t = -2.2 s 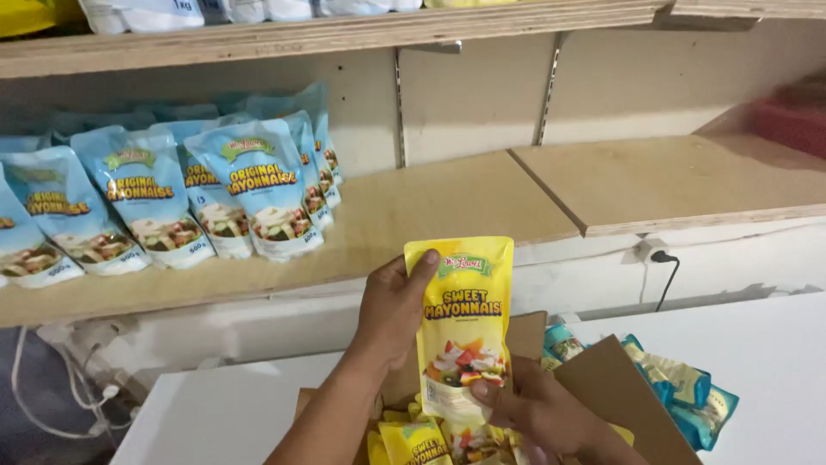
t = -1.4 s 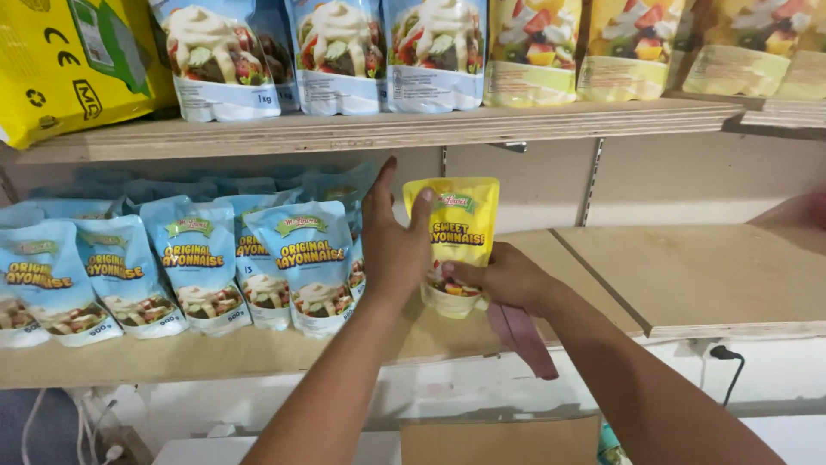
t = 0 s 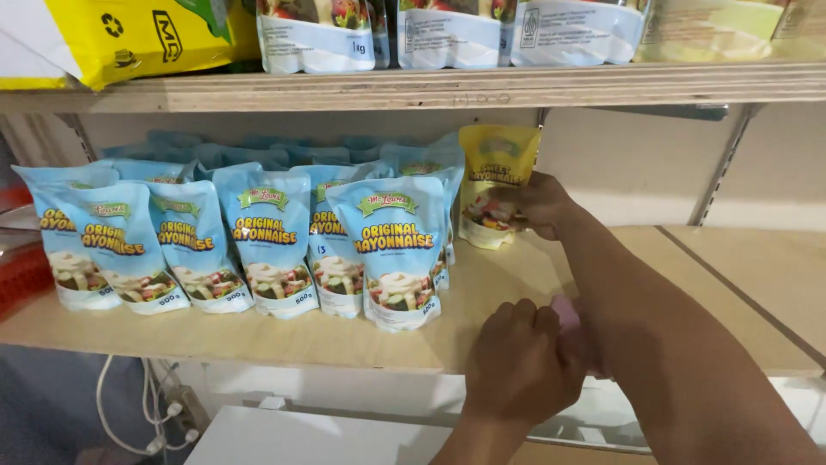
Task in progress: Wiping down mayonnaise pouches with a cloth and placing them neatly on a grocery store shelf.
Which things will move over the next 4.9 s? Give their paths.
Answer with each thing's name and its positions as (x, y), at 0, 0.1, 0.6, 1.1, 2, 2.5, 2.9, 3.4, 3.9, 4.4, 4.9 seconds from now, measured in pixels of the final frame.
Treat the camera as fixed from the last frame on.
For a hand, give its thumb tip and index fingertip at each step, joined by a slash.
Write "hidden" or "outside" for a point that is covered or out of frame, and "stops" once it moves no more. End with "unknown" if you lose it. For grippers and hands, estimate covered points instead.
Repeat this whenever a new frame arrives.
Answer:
yellow sweet mayonnaise pouch: (494, 185) (486, 186) (484, 184) (484, 182) (482, 182) (475, 195) stops
pink cloth: (568, 323) (564, 317) (564, 314) (566, 315) (568, 317) (577, 324) (691, 400) outside outside outside outside
left hand: (566, 341)/(549, 337) (567, 345)/(552, 339) (572, 339)/(552, 339) (571, 336)/(553, 341) (570, 342)/(555, 345) (550, 316)/(542, 319) (629, 401)/(619, 385) outside outside outside outside
right hand: (492, 194)/(492, 188) (485, 195)/(486, 186) (478, 224)/(484, 205) (480, 220)/(485, 199) (480, 222)/(494, 201) (548, 285)/(546, 262) (676, 429)/(669, 404) outside outside outside outside

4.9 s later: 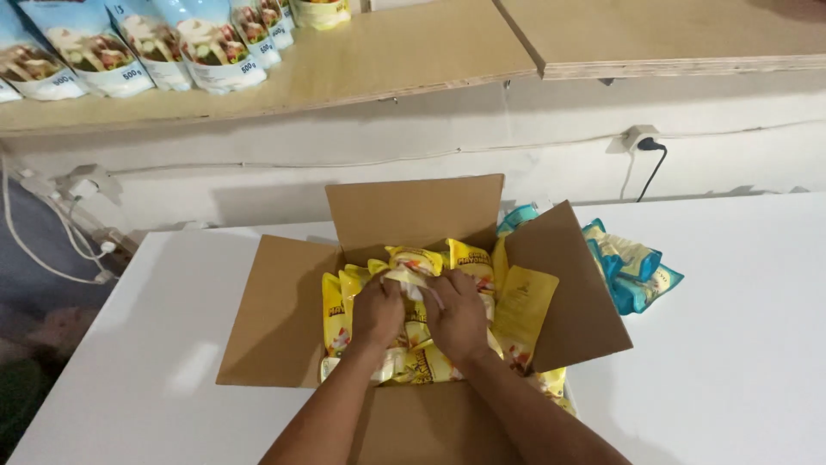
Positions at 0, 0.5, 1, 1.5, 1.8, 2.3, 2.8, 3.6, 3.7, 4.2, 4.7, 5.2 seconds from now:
yellow sweet mayonnaise pouch: (412, 271) (408, 297) (414, 296) (397, 298) (418, 281) (417, 263) (386, 296) (381, 297) (384, 305) (424, 300) (404, 297) (396, 296)
pink cloth: (432, 296) (437, 274) (453, 284) (404, 250) (371, 279) (359, 271) (396, 270) (405, 249) (400, 251) (461, 256) (429, 257) (444, 280)
left hand: (388, 274)/(386, 262) (384, 293)/(385, 269) (390, 277)/(380, 305) (369, 288)/(370, 301) (367, 293)/(373, 307) (363, 294)/(369, 288) (375, 293)/(377, 312) (352, 293)/(359, 297) (351, 293)/(360, 295) (387, 271)/(386, 282) (366, 281)/(379, 283) (349, 279)/(364, 277)
right hand: (422, 289)/(425, 284) (428, 279)/(438, 265) (455, 276)/(454, 267) (417, 263)/(415, 230) (374, 303)/(364, 278) (383, 263)/(374, 249) (408, 253)/(417, 259) (416, 252)/(430, 244) (410, 263)/(422, 253) (459, 261)/(477, 251) (436, 267)/(447, 265) (440, 271)/(455, 264)

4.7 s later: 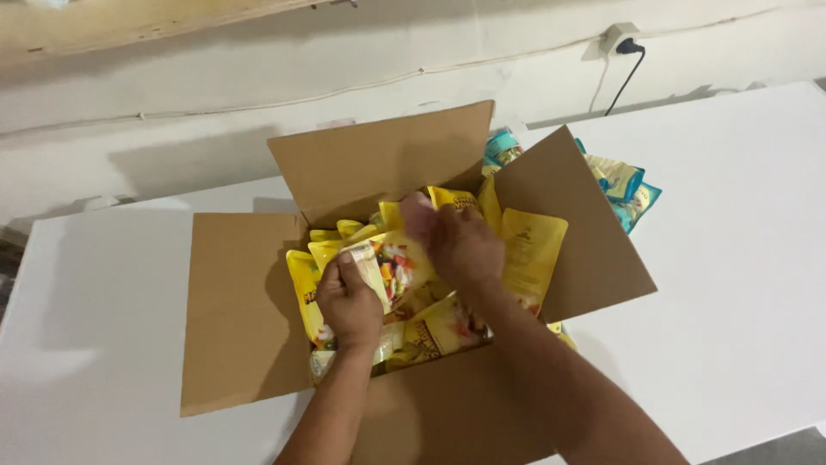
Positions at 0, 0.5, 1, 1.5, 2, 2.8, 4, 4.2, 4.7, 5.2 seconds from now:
yellow sweet mayonnaise pouch: (394, 265) (382, 264) (386, 261) (385, 270) (402, 250) (416, 200) (392, 265) (382, 249) (386, 268) (378, 267)
pink cloth: (418, 216) (438, 240) (461, 230) (449, 253) (413, 190) (466, 211) (409, 219) (424, 228) (423, 222) (413, 230)
left hand: (348, 254)/(362, 253) (325, 253)/(342, 248) (331, 251)/(344, 252) (332, 258)/(343, 269) (369, 256)/(364, 249) (398, 212)/(397, 205) (358, 248)/(364, 265) (356, 251)/(359, 261) (322, 266)/(339, 278) (330, 263)/(346, 271)
right hand: (429, 226)/(439, 222) (434, 230)/(447, 219) (453, 217)/(449, 196) (428, 219)/(433, 230) (429, 215)/(436, 187) (490, 183)/(464, 174) (410, 248)/(415, 223) (385, 268)/(387, 246) (428, 207)/(440, 206) (427, 232)/(431, 223)

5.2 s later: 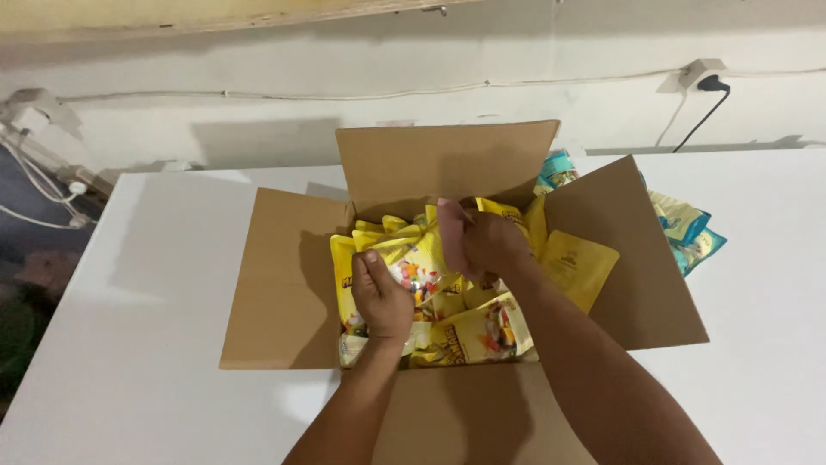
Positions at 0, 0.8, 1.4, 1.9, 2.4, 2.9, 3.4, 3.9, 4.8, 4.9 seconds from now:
yellow sweet mayonnaise pouch: (417, 266) (449, 283) (458, 243) (473, 239) (488, 238) (488, 236) (493, 208) outside outside outside
pink cloth: (452, 235) (482, 227) (530, 332) (521, 351) (516, 354) (511, 362) (534, 340) (530, 91) outside outside
left hand: (372, 256)/(385, 266) (462, 277)/(443, 232) (453, 200)/(450, 194) (468, 192)/(470, 190) (491, 201)/(493, 198) (480, 183)/(496, 191) (506, 198)/(509, 175) outside outside outside
right hand: (465, 239)/(470, 231) (515, 197)/(480, 200) (518, 252)/(483, 262) (493, 291)/(477, 286) (498, 296)/(482, 284) (504, 287)/(485, 280) (505, 249)/(485, 257) outside outside outside

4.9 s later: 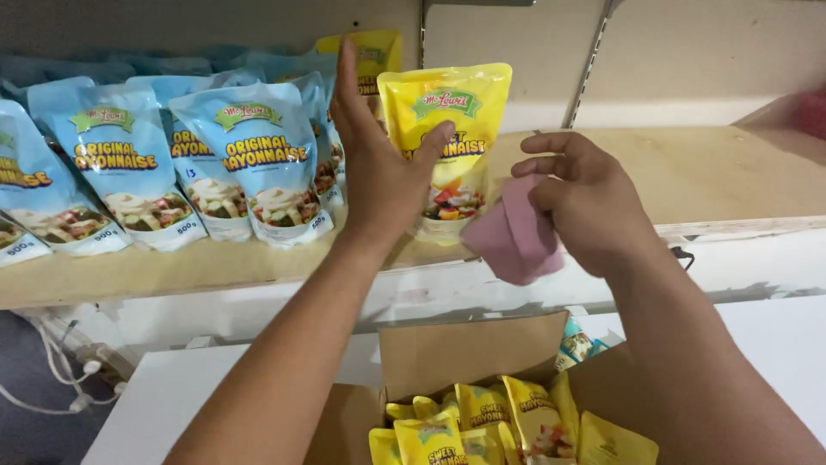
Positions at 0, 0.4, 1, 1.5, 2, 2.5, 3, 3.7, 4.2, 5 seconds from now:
yellow sweet mayonnaise pouch: (445, 151) (444, 164) (398, 121) (375, 113) (378, 110) (379, 109) (375, 111) hidden hidden hidden
yellow sweet mayonnaise pouch: (431, 443) (431, 443) (431, 443) (431, 443) (431, 443) (431, 443) (431, 443) (431, 443) outside (516, 419)
pink cloth: (516, 232) (446, 266) hidden hidden hidden hidden (435, 283) hidden hidden (552, 443)
left hand: (451, 120)/(376, 51) (430, 249)/(437, 227) (412, 247)/(409, 243) (410, 247)/(405, 245) (411, 249)/(409, 242) (414, 247)/(412, 243) (418, 248)/(409, 253) (449, 442)/(426, 412) (461, 453)/(451, 433) (460, 427)/(472, 437)
right hand: (539, 195)/(527, 153) (501, 203)/(526, 169) (402, 162)/(412, 154) (380, 147)/(383, 142) (375, 150)/(388, 143) (391, 152)/(393, 138) (418, 207)/(424, 180) outside/(511, 425) (514, 461)/(516, 427) (529, 441)/(531, 438)

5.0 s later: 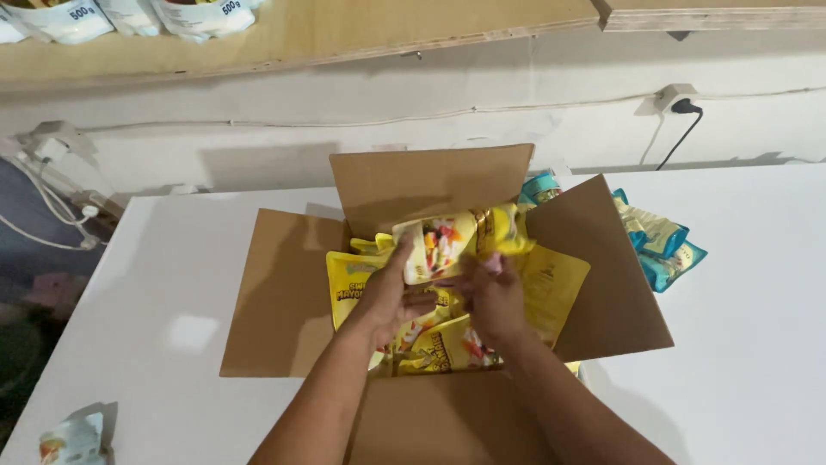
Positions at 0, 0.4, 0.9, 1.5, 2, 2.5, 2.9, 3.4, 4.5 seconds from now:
yellow sweet mayonnaise pouch: (458, 242) (423, 286) (461, 277) (426, 254) (391, 287) (384, 283) (387, 284) (385, 292) (416, 286)
pink cloth: (492, 264) (458, 303) (404, 283) (415, 267) (415, 265) (385, 270) (439, 248) (427, 276) (388, 307)
left hand: (401, 244)/(419, 262) (410, 260)/(386, 274) (395, 286)/(400, 282) (384, 262)/(381, 270) (351, 280)/(359, 284) (351, 281)/(357, 280) (340, 279)/(353, 282) (365, 289)/(362, 285) (395, 303)/(369, 281)
right hand: (469, 261)/(473, 261) (456, 297)/(449, 295) (409, 310)/(397, 271) (413, 293)/(401, 271) (412, 271)/(416, 258) (368, 278)/(386, 266) (434, 249)/(444, 233) (436, 311)/(437, 255) (391, 303)/(395, 286)

